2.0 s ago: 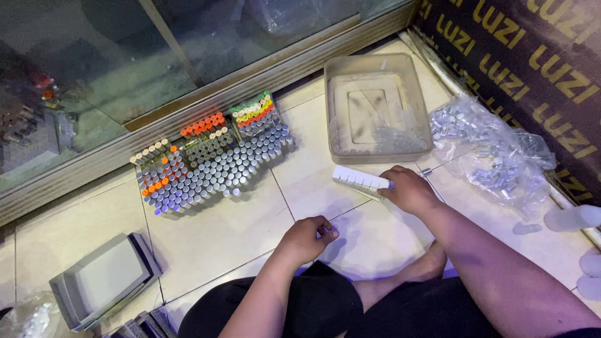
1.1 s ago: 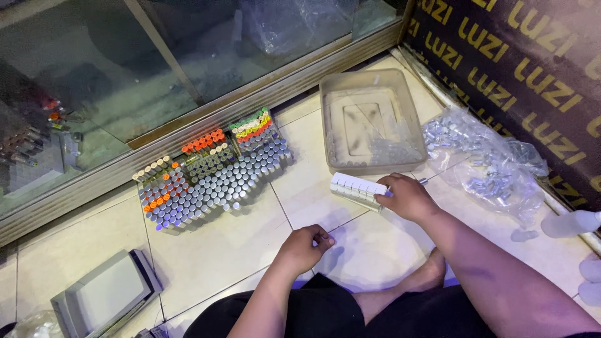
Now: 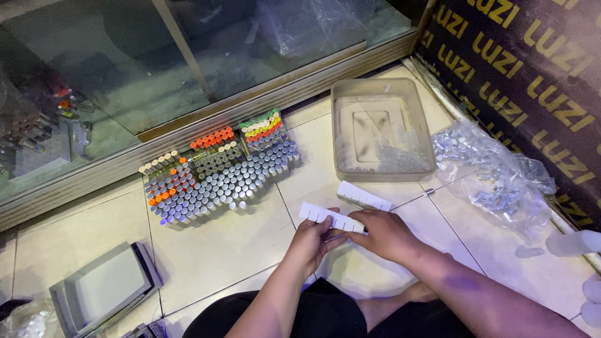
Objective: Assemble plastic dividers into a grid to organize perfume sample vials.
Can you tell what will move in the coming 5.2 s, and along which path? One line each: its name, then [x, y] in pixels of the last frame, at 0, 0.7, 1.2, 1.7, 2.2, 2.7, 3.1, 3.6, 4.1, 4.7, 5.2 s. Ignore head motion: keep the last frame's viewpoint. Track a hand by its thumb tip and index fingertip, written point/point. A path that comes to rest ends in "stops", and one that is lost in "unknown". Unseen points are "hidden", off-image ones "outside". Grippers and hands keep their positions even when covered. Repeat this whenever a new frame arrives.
white slotted divider strip: hidden hidden hidden hidden [349, 234] [358, 226] [350, 231] [347, 248] [305, 220] [307, 222] [317, 223]
small bunch of white divider strips: [332, 219] [336, 244] [338, 237] [339, 237] [334, 228] [317, 223] [310, 227] [322, 217] [321, 243] [349, 242] [359, 251]
left hand: [332, 216]/[338, 211] [334, 240]/[342, 245] [338, 234]/[343, 237] [339, 235]/[343, 238] [334, 232]/[339, 234] [307, 229]/[305, 225] [300, 234]/[296, 232] [341, 243]/[343, 236] [301, 217]/[301, 214] [304, 218]/[303, 216] [317, 218]/[317, 211]
right hand: [349, 236]/[348, 218] [350, 243]/[346, 225] [353, 229]/[352, 211] [356, 226]/[358, 207] [361, 225]/[355, 205] [378, 222]/[370, 219] [368, 233]/[364, 229] [352, 229]/[346, 222] [335, 229]/[326, 230] [351, 259]/[362, 245] [351, 215]/[352, 209]

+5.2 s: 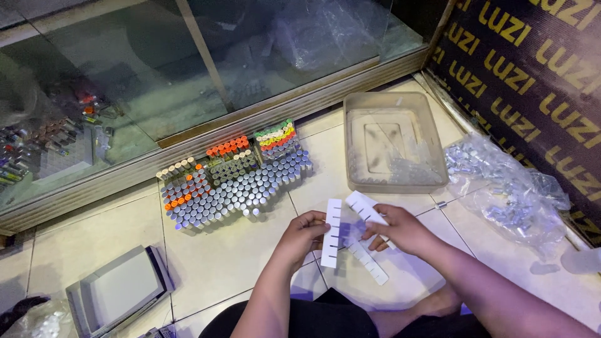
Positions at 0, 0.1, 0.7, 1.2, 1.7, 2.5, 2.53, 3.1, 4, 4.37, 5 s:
white slotted divider strip: [332, 233] [336, 232] [345, 230] [346, 231] [347, 229] [351, 231] [352, 231] [353, 232] [331, 223] [329, 222] [335, 223]
white slotted divider strip: [368, 214] [372, 214] [362, 202] [363, 203] [363, 204] [361, 206] [362, 206] [357, 205] [328, 193] [327, 193] [335, 192]
white slotted divider strip: hidden hidden hidden hidden hidden hidden hidden hidden hidden [370, 256] [354, 203]
left hand: [332, 227]/[332, 220] [336, 226]/[337, 219] [344, 223]/[343, 213] [347, 222]/[346, 213] [347, 221]/[347, 213] [351, 224]/[351, 215] [351, 224]/[351, 215] [353, 225]/[352, 217] [329, 214]/[329, 209] [327, 214]/[326, 210] [333, 215]/[329, 210]
right hand: [366, 226]/[366, 220] [367, 214]/[363, 217] [365, 209]/[362, 209] [365, 208]/[362, 209] [366, 207]/[363, 209] [363, 213]/[359, 212] [363, 212]/[359, 212] [363, 218]/[358, 214] [366, 264]/[373, 254] [368, 250]/[371, 247] [362, 213]/[361, 206]

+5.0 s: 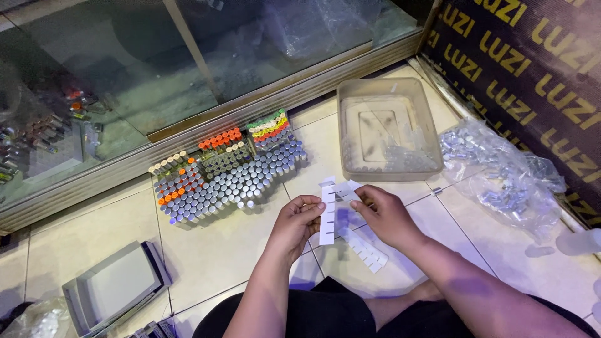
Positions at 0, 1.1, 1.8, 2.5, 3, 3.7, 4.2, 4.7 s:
white slotted divider strip: [347, 193] [344, 195] [332, 192] [325, 191] [325, 188] [328, 191] [333, 192] [333, 194]
white slotted divider strip: hidden hidden hidden [356, 241] [351, 201] [343, 202] stops
right hand: [355, 203]/[355, 196] [350, 205]/[351, 200] [358, 216]/[364, 210] [363, 252]/[368, 242] [355, 208]/[356, 202] [345, 211]/[347, 210] [345, 211]/[345, 210] [348, 218]/[343, 212]

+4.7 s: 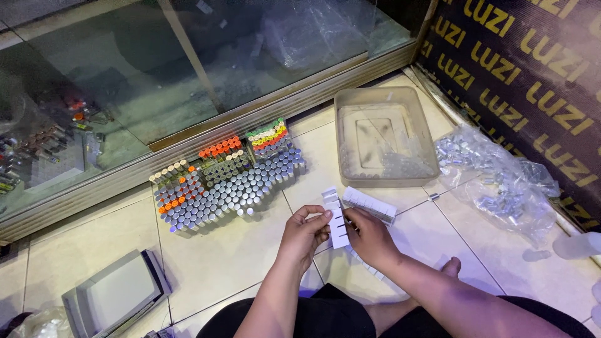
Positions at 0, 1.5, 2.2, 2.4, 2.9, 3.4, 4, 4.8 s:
white slotted divider strip: [336, 221] [318, 211] [322, 211] [325, 212] [329, 212] [329, 211] [333, 214] [324, 210]
small bunch of white divider strips: [370, 267] [370, 267] [370, 267] [370, 267] [370, 267] [370, 267] [370, 267] [365, 254]
white slotted divider strip: [330, 193] [315, 183] [321, 185] [323, 185] [328, 186] [327, 185] [332, 190] [324, 183]
white slotted divider strip: [332, 200] [316, 192] [322, 192] [324, 192] [328, 193] [328, 192] [332, 196] [324, 190]
white slotted divider strip: [338, 208] [318, 200] [322, 199] [325, 199] [329, 200] [329, 200] [333, 203] [325, 199]
white slotted divider strip: hidden [358, 248] [341, 209] [340, 211] [340, 212] [339, 211] [339, 215] [326, 208]
left hand: [332, 214]/[326, 211] [315, 212]/[306, 208] [321, 212]/[316, 208] [324, 213]/[319, 207] [328, 213]/[324, 205] [328, 212]/[323, 205] [333, 214]/[330, 205] [325, 219]/[322, 203]
right hand: [346, 224]/[341, 217] [362, 259]/[367, 251] [346, 218]/[347, 210] [343, 220]/[344, 212] [340, 221]/[340, 216] [341, 219]/[341, 215] [340, 223]/[339, 219] [366, 254]/[375, 251]

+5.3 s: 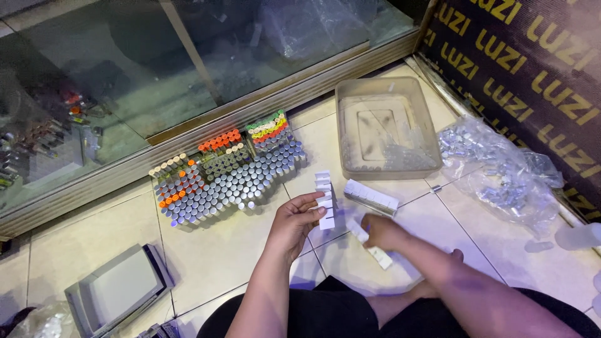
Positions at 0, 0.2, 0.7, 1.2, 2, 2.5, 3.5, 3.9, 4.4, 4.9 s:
white slotted divider strip: [325, 202] [325, 199] [329, 200] [333, 201] [342, 205] [347, 205] [336, 203] [335, 204] [334, 203] [326, 195]
small bunch of white divider strips: [370, 244] [365, 203] [344, 203] [346, 209] [353, 210] [359, 210] [347, 209] [343, 211] [342, 210] [329, 203]
white slotted divider strip: [323, 175] [321, 173] [325, 175] [328, 177] [338, 180] [343, 178] [333, 175] [331, 177] [330, 175] [318, 173]
white slotted divider strip: [324, 182] [323, 180] [326, 182] [330, 184] [340, 188] [345, 187] [334, 183] [333, 185] [332, 184] [321, 180]
white slotted divider strip: [325, 191] [324, 189] [328, 190] [332, 192] [341, 195] [346, 195] [336, 192] [334, 194] [333, 192] [324, 187]
white slotted divider strip: [326, 200] [326, 197] [330, 197] [334, 199] [343, 203] [347, 204] [337, 202] [336, 202] [335, 201] [326, 194]
white slotted divider strip: hidden hidden hidden hidden hidden hidden [366, 193] [366, 194] [367, 195] [352, 201]
left hand: [326, 211]/[321, 195] [325, 211]/[320, 192] [332, 213]/[327, 192] [334, 214]/[330, 193] [343, 218]/[338, 197] [348, 222]/[344, 198] [337, 219]/[333, 195] [336, 219]/[332, 196] [335, 218]/[331, 196] [327, 214]/[322, 190]
right hand: [366, 246]/[365, 229] [367, 208]/[367, 201] [348, 214]/[350, 212] [346, 216]/[349, 218] [363, 228]/[361, 218] [366, 209]/[364, 205] [379, 204]/[382, 195] [382, 201]/[382, 194] [383, 196]/[383, 194] [366, 205]/[364, 198]

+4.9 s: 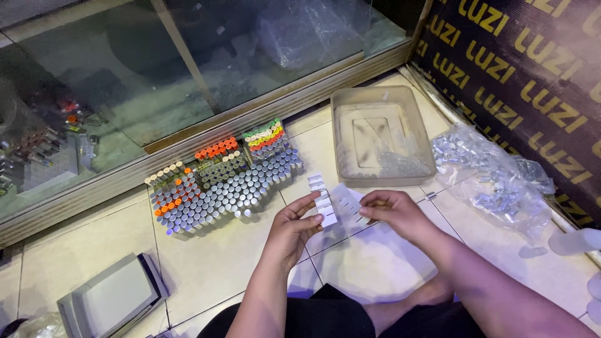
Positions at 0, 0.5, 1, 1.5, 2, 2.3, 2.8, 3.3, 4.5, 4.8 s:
white slotted divider strip: [323, 201] [318, 196] [320, 198] [323, 198] [333, 203] [343, 208] [346, 210] [343, 219] [345, 227] [342, 225]
small bunch of white divider strips: [325, 207] [321, 203] [322, 203] [326, 204] [335, 209] [345, 218] hidden hidden hidden hidden
white slotted divider strip: [316, 178] [310, 176] [312, 178] [314, 177] [327, 178] [341, 181] hidden hidden hidden hidden
white slotted divider strip: [318, 186] [313, 182] [315, 184] [317, 183] [328, 186] [342, 190] hidden hidden hidden hidden
white slotted divider strip: [321, 192] [316, 189] [318, 190] [320, 190] [331, 193] [342, 199] hidden hidden hidden hidden
white slotted divider strip: [323, 200] [319, 195] [321, 197] [323, 196] [333, 201] [344, 208] hidden hidden hidden hidden
white slotted divider strip: [349, 207] [341, 218] [342, 225] [334, 225] [338, 220] [346, 228] hidden hidden hidden hidden
left hand: [324, 219]/[319, 196] [320, 217]/[314, 192] [323, 218]/[317, 192] [325, 218]/[319, 192] [335, 228]/[329, 199] [344, 239]/[341, 205] [346, 240]/[341, 206] [344, 231]/[329, 209] [350, 230]/[353, 226] [350, 233]/[349, 225]
right hand: [363, 211]/[361, 204] [352, 222]/[351, 216] [346, 226]/[345, 221] [344, 229]/[340, 223] [361, 200]/[354, 182] [351, 190]/[339, 180] [351, 190]/[342, 187] [346, 223]/[340, 189] [345, 221]/[341, 199] [344, 220]/[340, 199]

